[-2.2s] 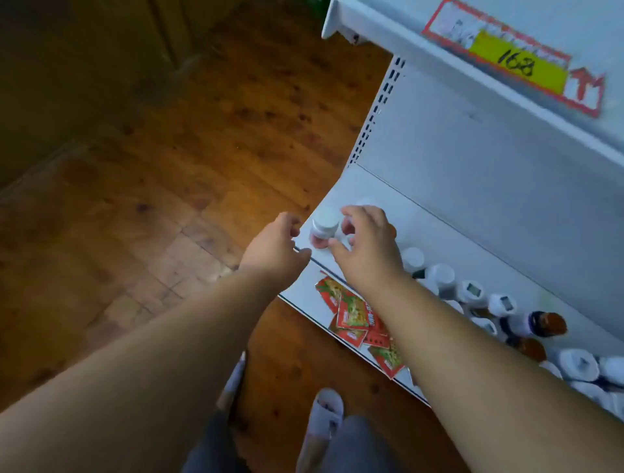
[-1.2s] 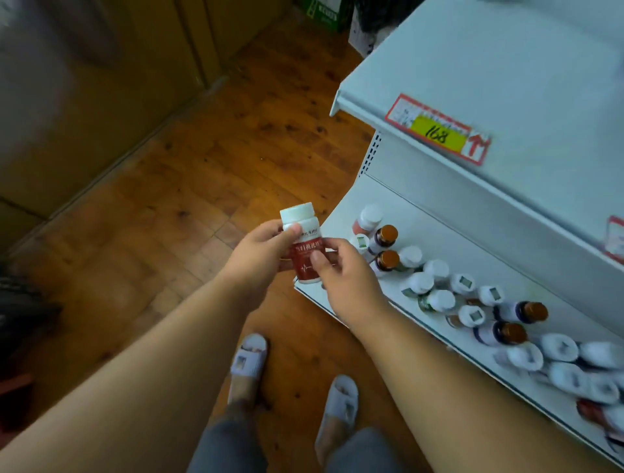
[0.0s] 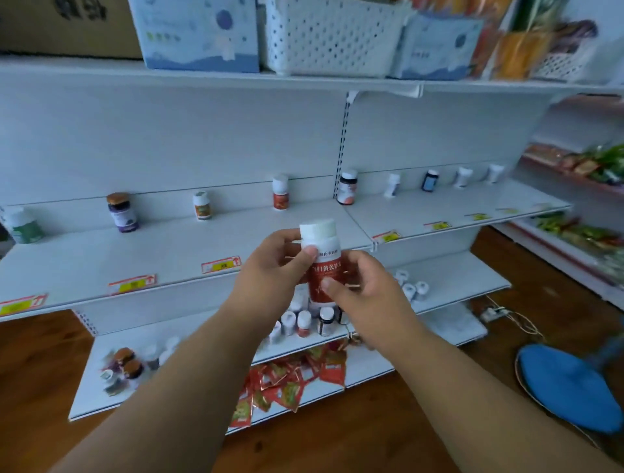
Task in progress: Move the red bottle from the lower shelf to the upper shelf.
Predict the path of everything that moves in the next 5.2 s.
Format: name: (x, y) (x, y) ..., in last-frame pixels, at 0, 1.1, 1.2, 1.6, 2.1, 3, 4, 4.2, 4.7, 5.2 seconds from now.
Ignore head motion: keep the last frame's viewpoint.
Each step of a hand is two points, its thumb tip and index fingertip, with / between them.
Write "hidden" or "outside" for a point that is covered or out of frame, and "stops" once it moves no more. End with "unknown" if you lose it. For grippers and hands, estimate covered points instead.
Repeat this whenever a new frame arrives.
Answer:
red bottle with white cap: (323, 262) (305, 196) (303, 195) (299, 189) stops
red bottle with white cap: (93, 360) (93, 360) (93, 360) (93, 360) (93, 360) (93, 360) (93, 360) (93, 360) (95, 365) outside
left hand: (310, 251)/(312, 238) (304, 199)/(299, 196) (300, 201)/(294, 200) (296, 205)/(298, 198) (293, 204)/(298, 197) (274, 222)/(272, 210) (59, 393)/(60, 375) (74, 399)/(73, 384) (84, 387)/(80, 375) outside
right hand: (321, 277)/(327, 256) (302, 192)/(305, 187) (301, 194)/(304, 188) (299, 194)/(301, 184) (295, 198)/(300, 186) (291, 212)/(294, 197) (78, 383)/(81, 364) (87, 386)/(88, 371) (95, 362)/(93, 351) outside

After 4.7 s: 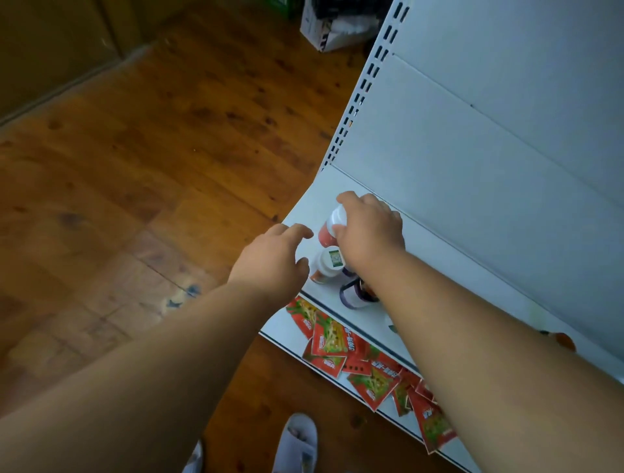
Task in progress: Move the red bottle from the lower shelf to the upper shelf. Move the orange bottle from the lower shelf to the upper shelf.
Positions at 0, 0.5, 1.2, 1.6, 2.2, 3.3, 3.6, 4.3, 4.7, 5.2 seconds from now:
red bottle with white cap: (332, 226) (188, 330) hidden hidden hidden outside stops
left hand: (305, 252)/(309, 225) (210, 412)/(183, 271) unknown
right hand: (338, 222)/(342, 200) (237, 232)/(280, 187) unknown

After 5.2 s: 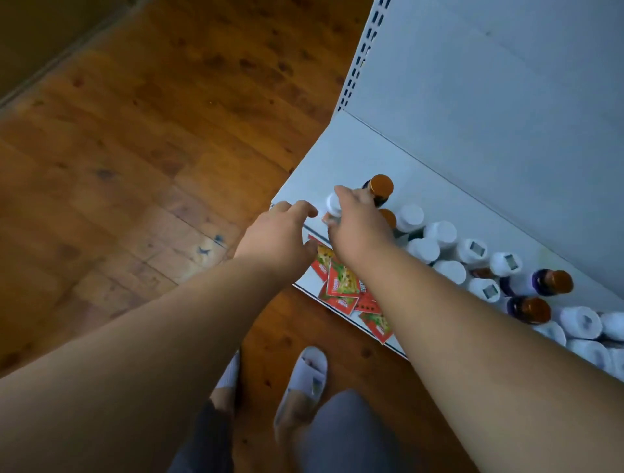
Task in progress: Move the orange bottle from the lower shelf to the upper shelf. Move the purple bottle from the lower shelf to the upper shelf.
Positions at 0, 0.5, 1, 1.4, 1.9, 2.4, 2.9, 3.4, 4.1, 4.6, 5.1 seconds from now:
small orange-labelled white bottle: (333, 207) (319, 204) hidden hidden hidden hidden hidden outside outside stops
left hand: (315, 234)/(312, 205) (301, 231)/(287, 183) unknown
right hand: (334, 217)/(337, 188) (320, 203)/(343, 196) unknown

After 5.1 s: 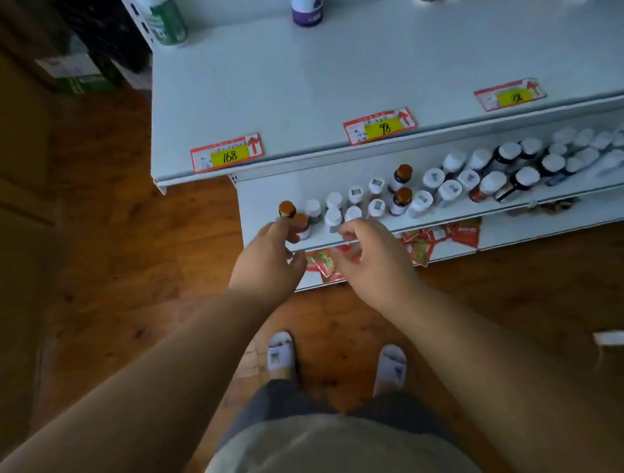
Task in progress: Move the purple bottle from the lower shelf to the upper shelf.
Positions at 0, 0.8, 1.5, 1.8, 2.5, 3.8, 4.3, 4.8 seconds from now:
purple bottle with copper cap: (301, 226) (302, 224) (307, 237) (296, 195) (484, 26) outside outside outside
left hand: (301, 247)/(300, 225) (290, 234)/(290, 222) (285, 238)/(303, 240) (266, 200)/(285, 194) (463, 36)/(477, 20) outside outside (310, 70)/(309, 9)
right hand: (330, 247)/(336, 226) (309, 234)/(308, 225) (316, 253)/(322, 234) (298, 220)/(313, 185) (515, 9)/outside outside outside (328, 49)/(335, 16)

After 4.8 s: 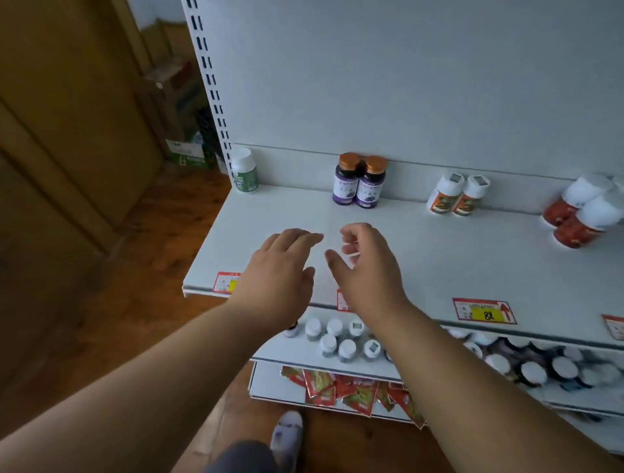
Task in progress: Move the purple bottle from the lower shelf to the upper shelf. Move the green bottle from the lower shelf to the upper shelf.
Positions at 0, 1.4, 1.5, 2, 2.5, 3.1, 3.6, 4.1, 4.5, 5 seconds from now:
purple bottle with copper cap: (291, 329) (285, 329) (275, 332) (238, 394) (277, 293) (340, 206) (344, 196) stops
left hand: (310, 260)/(321, 224) (253, 353)/(255, 333) (249, 358)/(248, 335) (207, 412)/(217, 394) (251, 305)/(260, 291) (331, 214)/(326, 203) (331, 206)/(322, 191) (283, 290)/(288, 265) (275, 382)/(286, 362) (306, 343)/(299, 324)
right hand: (327, 249)/(339, 229) (288, 327)/(287, 316) (278, 331)/(279, 319) (240, 354)/(251, 376) (274, 282)/(289, 253) (343, 206)/(347, 180) (347, 202)/(358, 174) (295, 290)/(318, 262) (294, 376)/(308, 358) (310, 362)/(315, 350)

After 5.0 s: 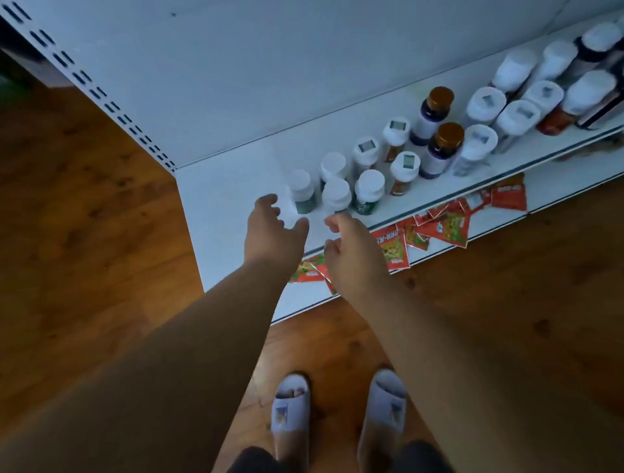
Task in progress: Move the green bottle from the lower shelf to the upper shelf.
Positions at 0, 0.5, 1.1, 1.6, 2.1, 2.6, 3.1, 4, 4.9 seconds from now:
left hand: (304, 217)/(276, 196) (289, 183)/(281, 178) unknown

